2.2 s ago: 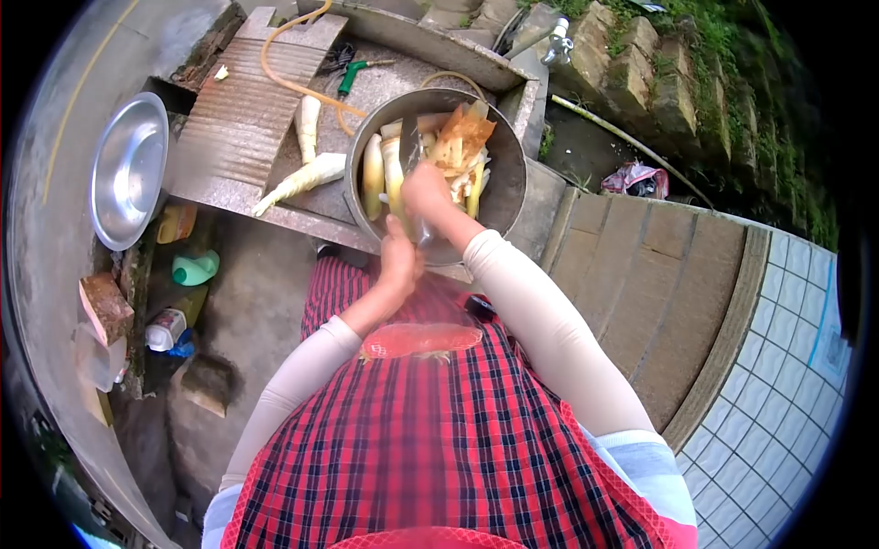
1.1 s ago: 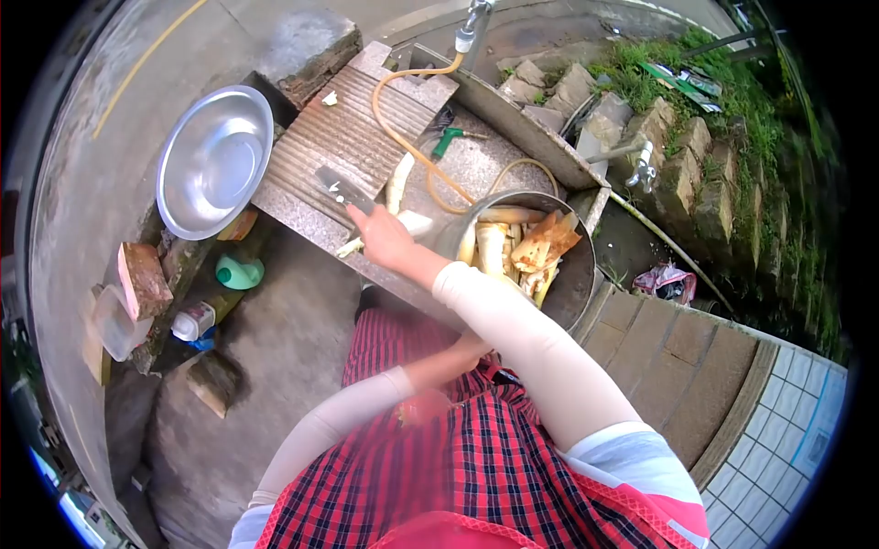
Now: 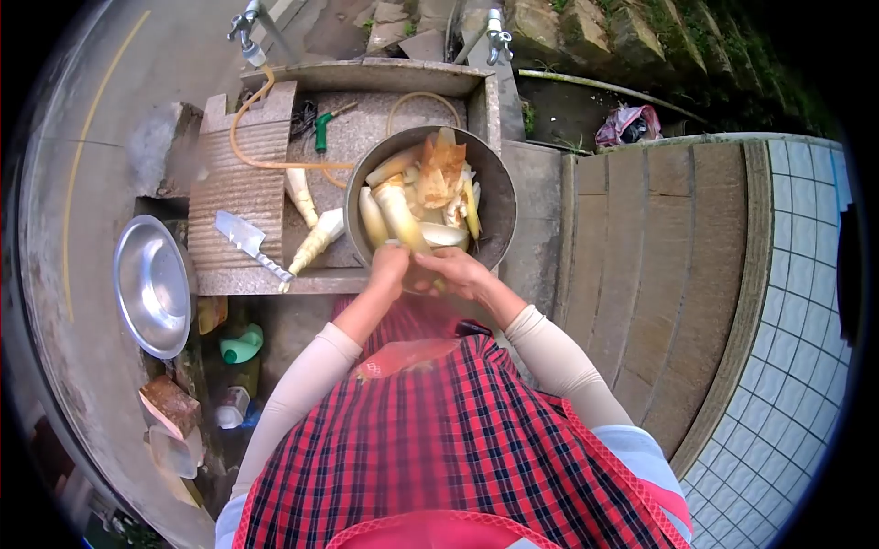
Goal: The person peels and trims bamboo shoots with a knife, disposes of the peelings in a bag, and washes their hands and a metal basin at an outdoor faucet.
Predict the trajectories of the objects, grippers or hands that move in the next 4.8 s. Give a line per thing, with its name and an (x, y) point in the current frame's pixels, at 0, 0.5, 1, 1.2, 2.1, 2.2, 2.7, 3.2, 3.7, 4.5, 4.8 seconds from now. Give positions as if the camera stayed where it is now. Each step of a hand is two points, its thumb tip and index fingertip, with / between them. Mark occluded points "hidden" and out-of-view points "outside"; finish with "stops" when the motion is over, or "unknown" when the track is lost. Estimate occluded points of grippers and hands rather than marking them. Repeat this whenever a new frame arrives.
large pale bamboo shoot: (402, 222) (416, 233) (423, 233) (424, 235) (419, 235) (419, 235) (412, 238) (410, 241) (420, 244) (423, 257) (434, 250)
left hand: (407, 245)/(411, 248) (410, 233)/(415, 232) (420, 236)/(427, 232) (420, 238)/(428, 235) (419, 248)/(426, 233) (420, 246)/(426, 233) (416, 253)/(426, 242) (413, 260)/(421, 244) (422, 262)/(436, 261) (411, 278)/(423, 273) (406, 275)/(420, 261)
right hand: (417, 256)/(415, 262) (432, 282)/(443, 266) (440, 290)/(454, 269) (440, 290)/(454, 265) (437, 290)/(450, 258) (439, 291)/(450, 258) (436, 292)/(437, 267) (449, 302)/(445, 275) (453, 296)/(442, 282) (433, 326)/(444, 328) (449, 304)/(452, 312)

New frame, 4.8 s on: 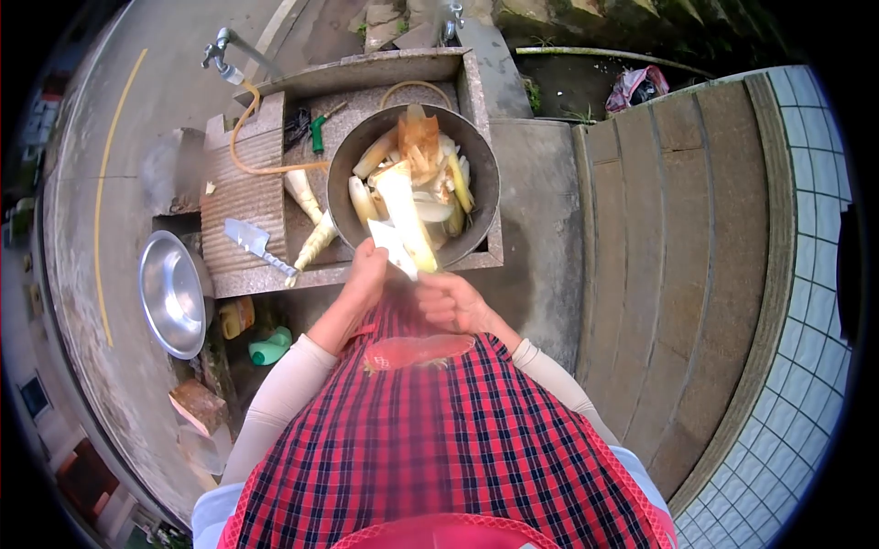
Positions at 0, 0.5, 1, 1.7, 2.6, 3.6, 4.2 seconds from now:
large pale bamboo shoot: (407, 222) (405, 199) (420, 197) (395, 199) (393, 184) (403, 185) (391, 188)
left hand: (387, 252)/(400, 237) (400, 246)/(415, 237) (395, 233)/(409, 228) (368, 199)/(407, 178) (368, 180)/(422, 176) (388, 182)/(412, 185) (363, 188)/(399, 180)
right hand: (423, 274)/(427, 282) (445, 253)/(428, 278) (445, 261)/(433, 279) (445, 252)/(424, 289) (445, 249)/(425, 283) (436, 244)/(414, 266) (421, 248)/(413, 267)

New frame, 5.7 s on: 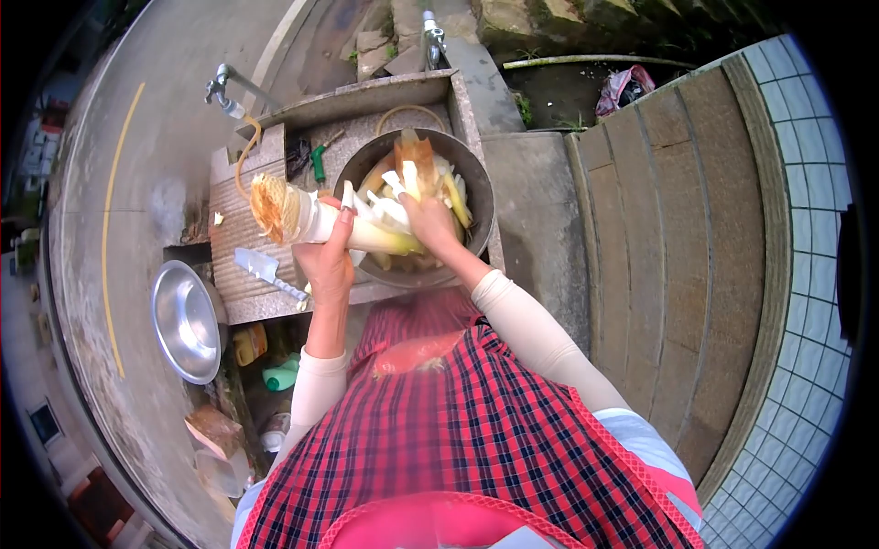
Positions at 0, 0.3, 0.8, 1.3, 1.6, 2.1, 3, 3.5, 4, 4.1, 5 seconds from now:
large pale bamboo shoot: (330, 224) (308, 211) (361, 205) (393, 228) (390, 214) (407, 220) (410, 224) (417, 237) (420, 246) (422, 247) (415, 239)
left hand: (345, 214)/(326, 200) (299, 191)/(291, 182) (356, 182)/(355, 177) (412, 241)/(409, 204) (405, 211)/(405, 188) (393, 198)/(395, 183) (392, 208)/(398, 188) (383, 206)/(385, 197) (374, 207)/(380, 210) (371, 205)/(379, 206) (363, 211)/(391, 193)
right hand: (403, 196)/(416, 211) (415, 214)/(436, 207) (405, 266)/(407, 238) (462, 249)/(449, 217) (463, 179)/(461, 145) (419, 276)/(434, 242) (430, 276)/(451, 247) (424, 275)/(422, 265) (452, 260)/(421, 272) (451, 260)/(420, 273) (456, 251)/(407, 279)

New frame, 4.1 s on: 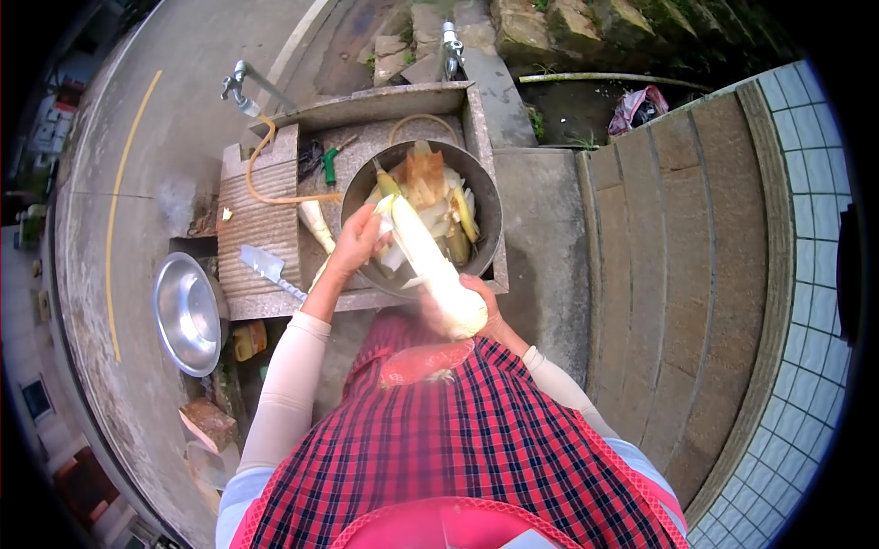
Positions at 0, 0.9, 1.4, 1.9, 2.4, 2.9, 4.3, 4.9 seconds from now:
large pale bamboo shoot: (429, 261) (423, 253) (420, 261) (426, 260) (445, 251) (455, 256) (410, 246) (402, 249)
left hand: (380, 215)/(388, 216) (372, 222)/(401, 205) (362, 224)/(398, 198) (370, 222)/(405, 201) (400, 198)/(423, 197) (398, 210)/(420, 201) (377, 206)/(392, 188) (381, 210)/(400, 195)
right hand: (457, 276)/(425, 287) (462, 268)/(412, 292) (463, 261)/(414, 293) (464, 260)/(415, 291) (484, 258)/(438, 287) (489, 251)/(446, 283) (435, 252)/(390, 270) (410, 265)/(392, 273)

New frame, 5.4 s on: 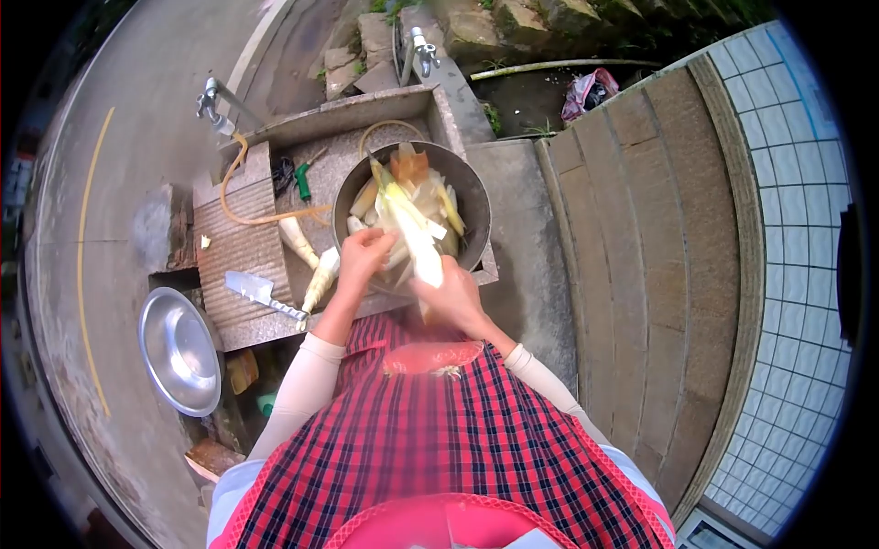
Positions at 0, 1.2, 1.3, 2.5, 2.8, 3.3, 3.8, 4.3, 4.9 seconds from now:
large pale bamboo shoot: (420, 250) (410, 251) (411, 251) (421, 253) (432, 259) (415, 251) (413, 277) (484, 273) (506, 241)
green-tipped bamboo husk bundle: hidden hidden hidden hidden hidden hidden hidden (417, 204) (513, 215)
left hand: (387, 232)/(379, 231) (389, 231)/(397, 216) (385, 232)/(394, 216) (407, 231)/(413, 211) (402, 233)/(411, 212) (387, 232)/(387, 215) (369, 211)/(368, 202) (381, 224)/(379, 208) (390, 251)/(387, 234)
right hand: (415, 282)/(436, 271) (411, 287)/(428, 271) (414, 282)/(423, 270) (435, 272)/(420, 274) (454, 260)/(423, 277) (423, 288)/(438, 262) (438, 302)/(419, 298) (482, 298)/(475, 281) (497, 269)/(505, 249)

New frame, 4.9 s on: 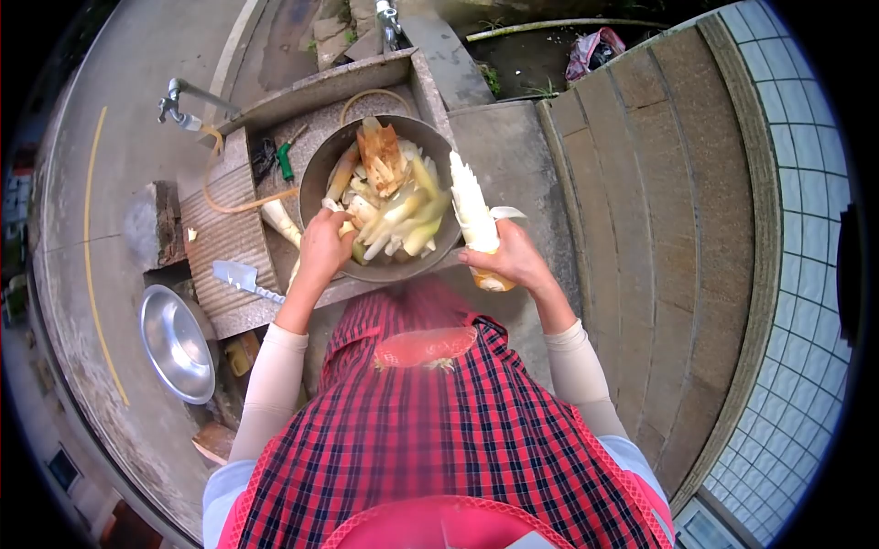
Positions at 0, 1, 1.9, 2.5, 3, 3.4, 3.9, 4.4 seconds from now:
large pale bamboo shoot: (477, 224) (408, 247) (424, 248) (420, 205) (407, 223) (368, 256) (225, 377) (222, 345)
left hand: (354, 237)/(351, 219) (367, 200)/(374, 189) (413, 247)/(419, 236) (409, 267)/(408, 259) (395, 242)/(376, 208) (377, 278)/(344, 244) (236, 379)/(230, 372) (231, 354)/(222, 345)
right hand: (464, 256)/(477, 231) (427, 281)/(434, 244) (431, 278)/(435, 247) (445, 238)/(446, 202) (447, 236)/(429, 202) (373, 255)/(356, 221) (261, 306)/(257, 292) (259, 293)/(247, 271)

